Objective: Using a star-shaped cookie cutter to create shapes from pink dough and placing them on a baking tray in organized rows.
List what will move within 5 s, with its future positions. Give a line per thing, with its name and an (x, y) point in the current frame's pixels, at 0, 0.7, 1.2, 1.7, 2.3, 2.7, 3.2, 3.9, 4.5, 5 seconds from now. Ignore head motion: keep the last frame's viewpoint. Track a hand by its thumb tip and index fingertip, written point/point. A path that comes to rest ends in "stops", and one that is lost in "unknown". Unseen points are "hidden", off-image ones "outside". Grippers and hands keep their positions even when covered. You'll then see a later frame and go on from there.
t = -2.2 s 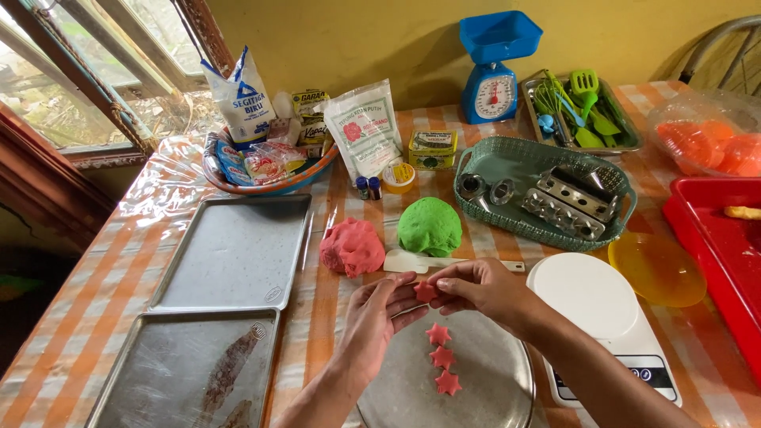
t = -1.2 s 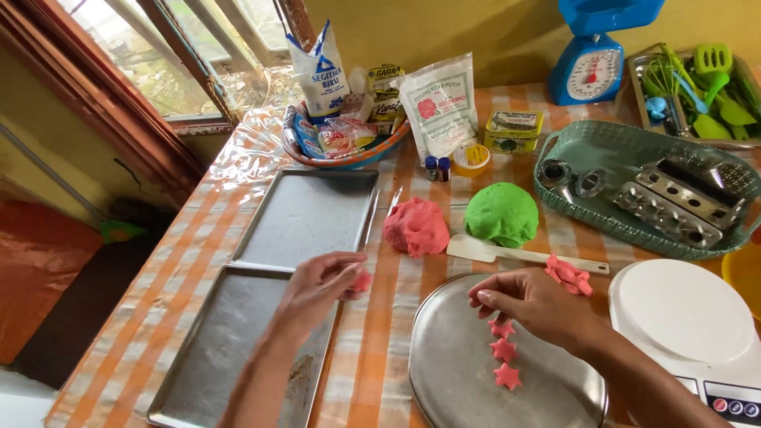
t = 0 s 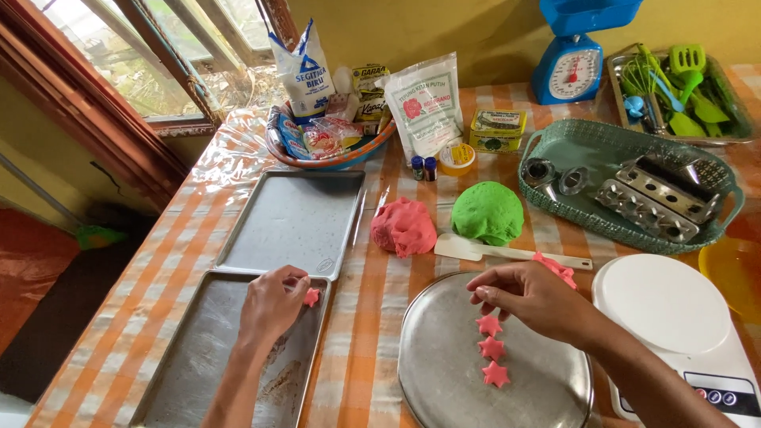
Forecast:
pink dough star: (489, 325) (489, 325) (485, 324) (485, 325) (492, 301) (482, 300) (482, 301) (325, 291) (283, 293) (286, 296)
left hand: (305, 280)/(308, 279) (448, 289)/(462, 279) (449, 292)/(461, 284) (448, 293)/(459, 284) (436, 287)/(457, 283) (433, 281)/(469, 284) (422, 278)/(463, 279) (280, 266)/(318, 272) (281, 277)/(285, 272) (282, 290)/(282, 271)
right hand: (482, 291)/(468, 292) (503, 322)/(474, 313) (492, 330)/(492, 324) (483, 333)/(480, 336) (494, 291)/(486, 290) (489, 287)/(477, 285) (502, 267)/(481, 270) (491, 284)/(472, 288) stops

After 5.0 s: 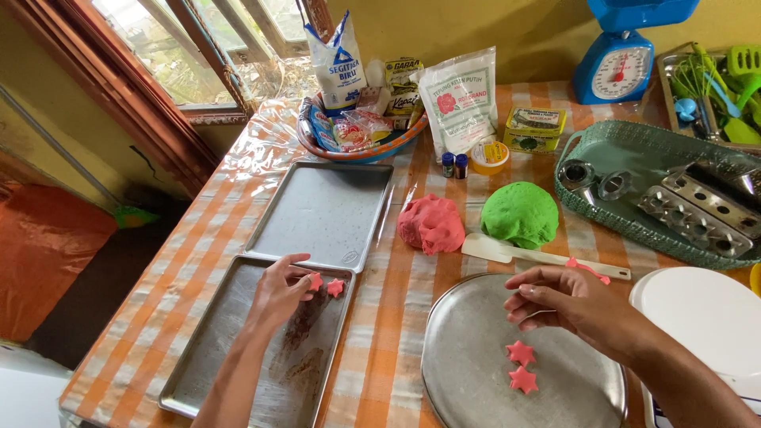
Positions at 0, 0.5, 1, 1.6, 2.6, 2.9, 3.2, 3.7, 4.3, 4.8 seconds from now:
pink dough star: (520, 353) (520, 353) (520, 353) (520, 353) (522, 352) (531, 312) (541, 283) (511, 303) (426, 281) (285, 280)
left hand: (309, 276)/(309, 257) (308, 271)/(306, 256) (406, 278)/(402, 251) (488, 289)/(491, 276) (478, 288)/(492, 278) (466, 279)/(488, 274) (458, 273)/(486, 276) (457, 273)/(493, 272) (400, 263)/(420, 262) (290, 272)/(290, 263)
right hand: (521, 288)/(506, 290) (523, 286)/(509, 290) (530, 294)/(520, 300) (534, 364)/(506, 344) (521, 362)/(521, 360) (529, 311)/(517, 311) (554, 258)/(531, 282) (534, 280)/(504, 298) (540, 282)/(516, 286) (531, 293)/(511, 296)

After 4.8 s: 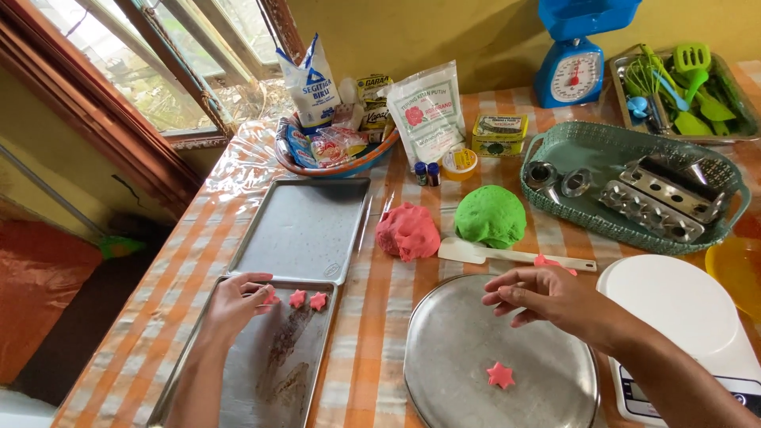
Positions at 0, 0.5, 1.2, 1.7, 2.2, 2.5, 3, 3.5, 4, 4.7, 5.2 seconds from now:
pink dough star: (501, 376) (501, 376) (501, 376) (501, 376) (501, 376) (498, 379) (498, 319) (490, 307) (479, 319) (480, 341) (479, 339)
left hand: (274, 289)/(274, 280) (285, 290)/(287, 286) (407, 299)/(425, 283) (446, 293)/(465, 277) (449, 295)/(466, 279) (448, 295)/(465, 279) (432, 282)/(467, 282) (442, 290)/(472, 287) (444, 288)/(470, 293) (438, 289)/(460, 290) (435, 284)/(457, 290)
right hand: (499, 290)/(483, 294) (498, 292)/(482, 296) (494, 318)/(488, 318) (519, 377)/(485, 375) (505, 395)/(499, 376) (504, 395)/(494, 378) (493, 322)/(491, 323) (498, 297)/(484, 303) (494, 299)/(483, 300) (484, 334)/(484, 315) (476, 356)/(477, 338)

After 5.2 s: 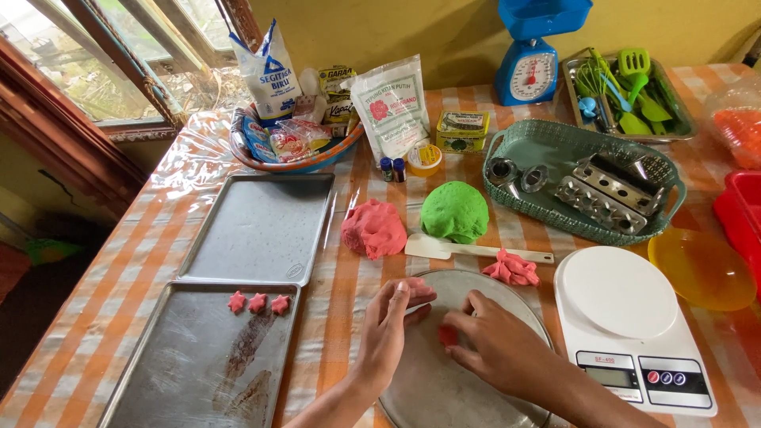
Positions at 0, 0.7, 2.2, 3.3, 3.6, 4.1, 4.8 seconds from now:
pink dough star: (447, 335) (450, 314) (212, 302) stops
left hand: (402, 282)/(425, 287) (430, 297)/(450, 301) (208, 296)/(207, 288) (235, 273)/(229, 254) (423, 318)/(429, 314) (457, 373)/(434, 309) (440, 353)/(419, 306)
right hand: (444, 352)/(445, 334) (446, 317)/(449, 315) (457, 305)/(453, 308) (461, 304)/(457, 306) (457, 322)/(467, 320) (474, 375)/(474, 330) (485, 329)/(487, 307)

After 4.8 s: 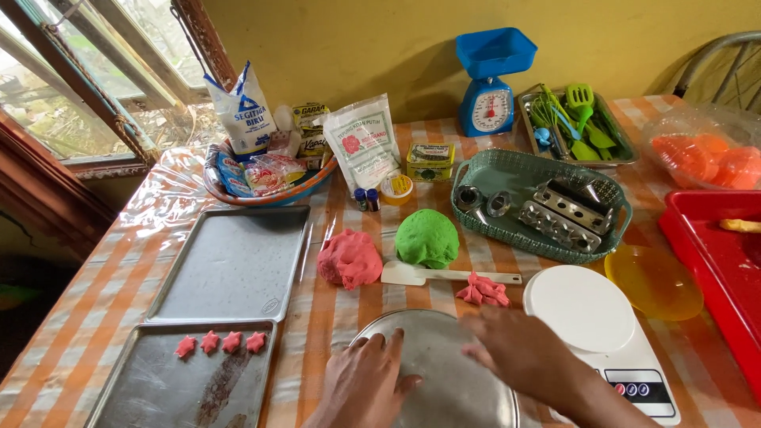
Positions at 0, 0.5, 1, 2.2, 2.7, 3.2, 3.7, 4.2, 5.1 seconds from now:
clump of pink dough scraps: (483, 291) (472, 291) (551, 249) (563, 250) (562, 249) (567, 257) (627, 295) (622, 291) (597, 301)
left hand: (421, 381)/(398, 334) (443, 383)/(430, 353) outside/(623, 400) unknown
right hand: (463, 353)/(464, 331) (478, 302)/(480, 290) (538, 255)/(535, 227) (556, 253)/(548, 218) (556, 252)/(549, 216) (552, 268)/(542, 240) (619, 303)/(609, 277) (616, 307)/(615, 292) (613, 271)/(614, 250)

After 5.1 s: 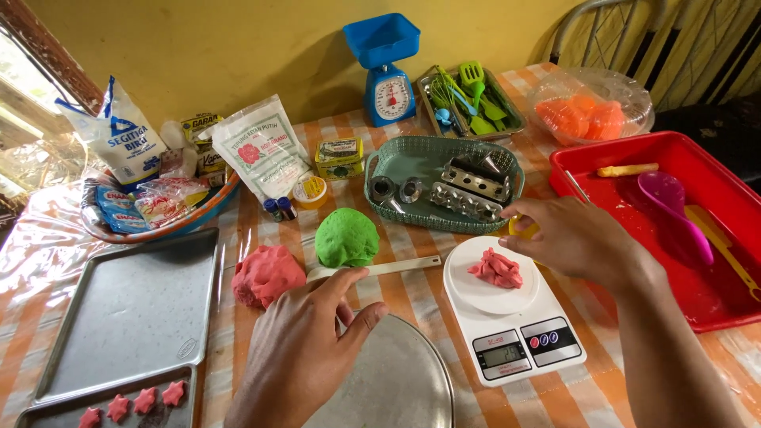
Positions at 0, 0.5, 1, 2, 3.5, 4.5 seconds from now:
white plastic spatula: (376, 269) (376, 269) (376, 269) (329, 264) (311, 253) (485, 134)
small piece of pink dough: hidden hidden hidden hidden (299, 284) (476, 290)
left hand: (384, 310)/(367, 274) (382, 307)/(365, 273) (285, 305)/(259, 321) (273, 298)/(264, 303) (300, 299)/(298, 295) (466, 292)/(463, 269)
right hand: (504, 240)/(505, 219) (504, 244)/(506, 223) (413, 283)/(414, 268) (358, 275)/(360, 277) (351, 270)/(348, 269) (492, 172)/(479, 173)

